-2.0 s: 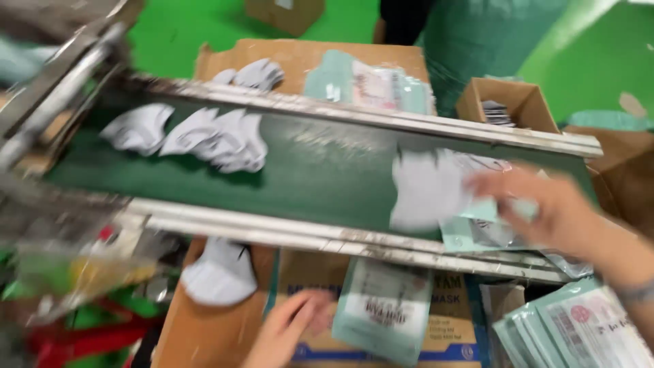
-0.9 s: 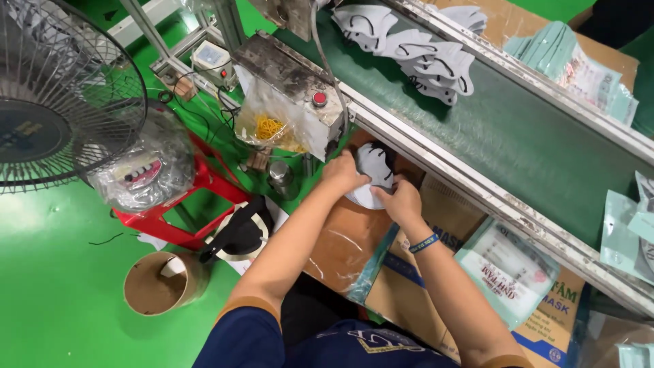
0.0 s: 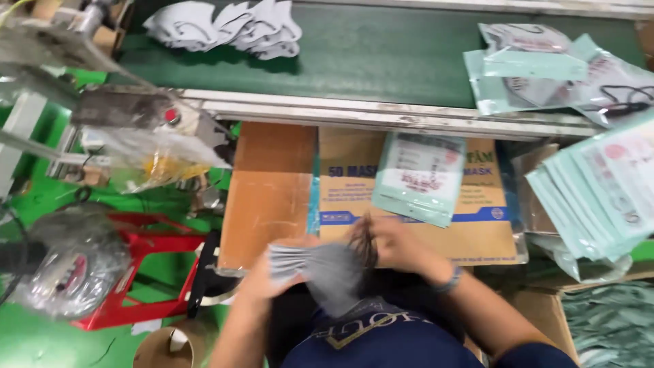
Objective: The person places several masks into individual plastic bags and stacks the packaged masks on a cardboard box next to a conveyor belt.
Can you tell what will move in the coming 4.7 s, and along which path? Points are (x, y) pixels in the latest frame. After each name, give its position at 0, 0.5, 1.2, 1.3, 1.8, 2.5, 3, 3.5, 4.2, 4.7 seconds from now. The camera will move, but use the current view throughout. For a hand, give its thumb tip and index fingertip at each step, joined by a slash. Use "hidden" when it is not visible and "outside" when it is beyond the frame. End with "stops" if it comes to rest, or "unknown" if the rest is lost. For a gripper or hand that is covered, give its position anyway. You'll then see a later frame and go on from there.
stack of grey masks: (325, 272) (385, 272) (386, 269) (396, 276) (396, 270) (385, 237) (404, 204) (402, 274) (400, 294) (403, 279)
teal plastic mask bag: (421, 177) (421, 177) (421, 177) (421, 177) (411, 181) (421, 212) (398, 202) (404, 270) (399, 289) (397, 269)
left hand: (308, 264)/(312, 233) (386, 269)/(390, 223) (379, 269)/(382, 243) (377, 264)/(387, 234) (390, 263)/(395, 241) (370, 237)/(376, 223) (364, 220)/(375, 208) (385, 270)/(381, 253) (363, 282)/(356, 274) (348, 269)/(344, 263)
right hand: (367, 235)/(362, 218) (406, 214)/(404, 201) (495, 47)/(501, 41) (456, 90)/(458, 90) (405, 205)/(400, 191) (409, 202)/(396, 199) (367, 245)/(362, 215) (403, 269)/(395, 258) (419, 269)/(407, 263) (424, 232)/(423, 231)

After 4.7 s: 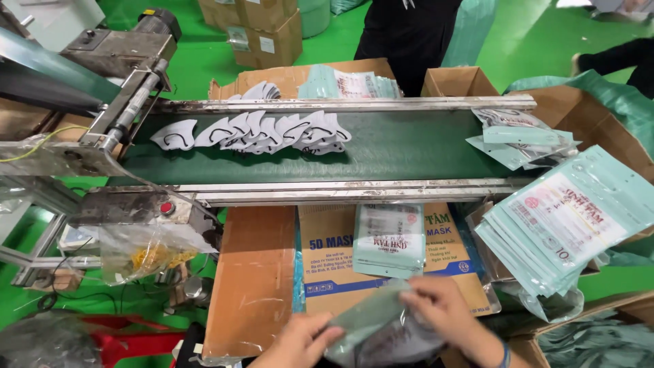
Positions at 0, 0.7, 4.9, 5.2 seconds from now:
stack of grey masks: (393, 340) (488, 156) stops
teal plastic mask bag: (386, 329) (491, 150) stops
stack of grey masks: (315, 133) (317, 134) (342, 278) (344, 268)
left hand: (340, 332)/(336, 326) (320, 158)/(325, 125) unknown
right hand: (410, 291)/(409, 290) (439, 230)/(441, 209) (353, 304)/(360, 290) (375, 273)/(371, 277)

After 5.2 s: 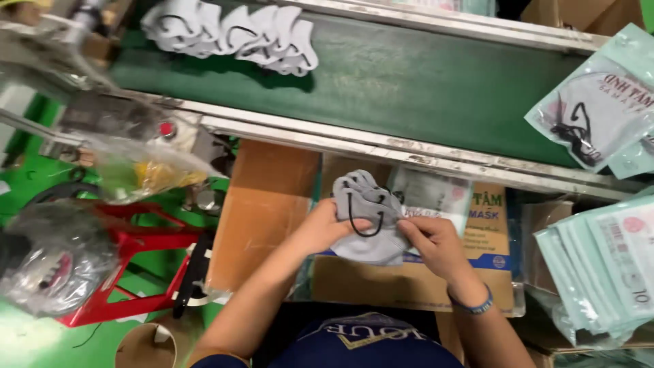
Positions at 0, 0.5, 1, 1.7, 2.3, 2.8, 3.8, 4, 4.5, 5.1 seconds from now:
stack of grey masks: (368, 220) (311, 278) (276, 274) (312, 299) (403, 315) (408, 316) (371, 340) (382, 355) outside outside
teal plastic mask bag: (431, 204) (431, 204) (431, 204) (431, 204) (427, 200) (421, 208) (376, 282) (392, 307) (411, 327) (402, 315)
left hand: (366, 223)/(369, 213) (338, 249)/(342, 232) (314, 246)/(303, 210) (321, 270)/(328, 248) (387, 282)/(398, 253) (383, 282)/(393, 263) (383, 274)/(390, 250) (382, 295)/(385, 274) (385, 298)/(380, 288) (381, 302)/(379, 287)
right hand: (402, 227)/(397, 228) (403, 213)/(404, 231) (321, 247)/(320, 217) (415, 240)/(409, 226) (428, 236)/(430, 229) (406, 215)/(399, 210) (363, 296)/(360, 268) (393, 301)/(393, 285) (426, 291)/(422, 282) (423, 294)/(422, 286)

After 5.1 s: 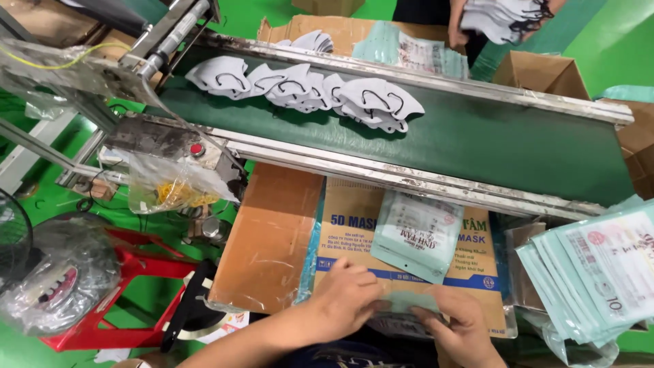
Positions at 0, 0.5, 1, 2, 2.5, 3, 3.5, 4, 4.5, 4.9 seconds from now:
stack of grey masks: (401, 323) (396, 325) (391, 326) outside outside outside hidden hidden hidden hidden
teal plastic mask bag: (404, 310) (396, 321) (387, 313) outside outside outside hidden hidden hidden hidden
stack of grey masks: (376, 104) (376, 104) (376, 104) (376, 104) (381, 91) (431, 82) (469, 98) (486, 104) (417, 239) (366, 288)
left hand: (382, 313)/(380, 297) (381, 321)/(381, 304) (363, 302)/(363, 286) (408, 64)/(407, 61) (362, 129)/(378, 98) (390, 101)/(403, 80) (441, 110)/(446, 100) (453, 119)/(456, 114) (411, 261)/(400, 231) (340, 302)/(336, 260)
right hand: (420, 315)/(418, 306) (410, 319)/(403, 308) (431, 290)/(420, 282) (503, 264)/(512, 251) (471, 271)/(469, 265) (432, 200)/(430, 192) (425, 253)/(420, 248) (448, 223)/(455, 210) (399, 269)/(408, 240) (368, 301)/(366, 264)

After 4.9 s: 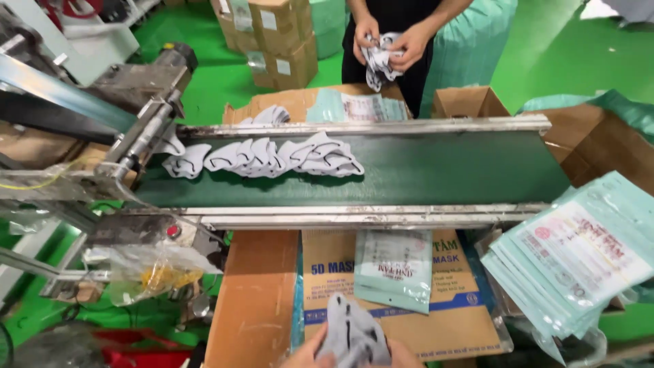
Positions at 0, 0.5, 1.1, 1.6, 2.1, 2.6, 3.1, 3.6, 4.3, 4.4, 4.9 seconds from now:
stack of grey masks: (353, 333) (334, 312) (325, 310) (325, 295) (328, 296) (338, 318) (347, 316) (378, 338) (371, 316) (354, 309) (352, 295)
teal plastic mask bag: (393, 269) (393, 269) (393, 269) (393, 269) (393, 269) (393, 269) (393, 269) (393, 253) (402, 297) (401, 304) (360, 285)
left hand: (335, 354)/(326, 311) (336, 328)/(320, 280) (324, 341)/(314, 291) (327, 309)/(328, 293) (331, 329)/(315, 278) (338, 326)/(328, 294) (329, 366)/(319, 297) (357, 340)/(377, 298) (360, 317)/(371, 302) (347, 308)/(357, 292) (337, 314)/(345, 302)
right hand: (358, 346)/(351, 309) (348, 313)/(346, 285) (338, 337)/(340, 302) (362, 294)/(367, 304) (342, 322)/(342, 296) (345, 316)/(333, 296) (344, 356)/(337, 338) (405, 292)/(406, 287) (395, 279)/(387, 276) (388, 286)/(381, 278) (347, 331)/(341, 300)

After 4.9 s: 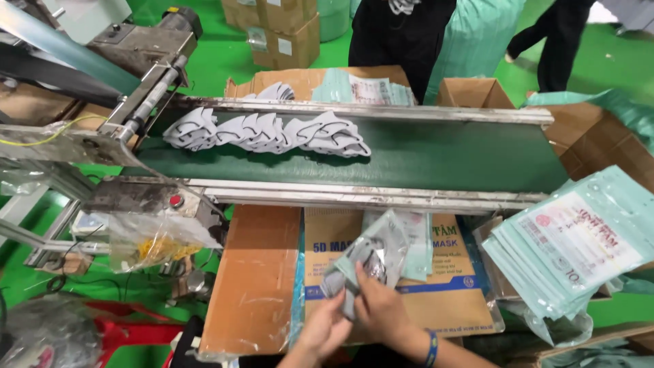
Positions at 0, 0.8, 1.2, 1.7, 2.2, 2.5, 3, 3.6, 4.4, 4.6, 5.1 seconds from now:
stack of grey masks: (360, 270) (367, 326) (446, 252) (546, 159) hidden hidden hidden hidden hidden hidden hidden
teal plastic mask bag: (368, 261) (362, 308) (372, 310) (558, 134) hidden hidden hidden hidden hidden hidden hidden
stack of grey masks: (329, 135) (329, 135) (329, 135) (402, 125) (412, 129) (449, 148) (460, 184) (476, 191) (413, 245) (357, 239) (293, 276)
single grey mask: hidden hidden hidden hidden hidden (377, 132) (376, 128) (393, 195) hidden hidden hidden
left hand: (342, 289)/(349, 277) (352, 315)/(348, 294) (358, 321)/(357, 312) (412, 167)/(409, 137) (399, 145)/(400, 144) (423, 173)/(421, 173) (382, 146)/(380, 143) (402, 206)/(395, 204) (374, 260)/(373, 220) (344, 260)/(333, 202) (309, 291)/(293, 237)
right hand: (353, 305)/(348, 275) (372, 310)/(369, 302) (381, 319)/(374, 311) (606, 147)/(629, 128) (435, 226)/(438, 207) (444, 177)/(424, 164) (451, 201)/(455, 190) (446, 215)/(462, 206) (417, 259)/(412, 243) (370, 277)/(367, 254) (334, 282)/(326, 251)

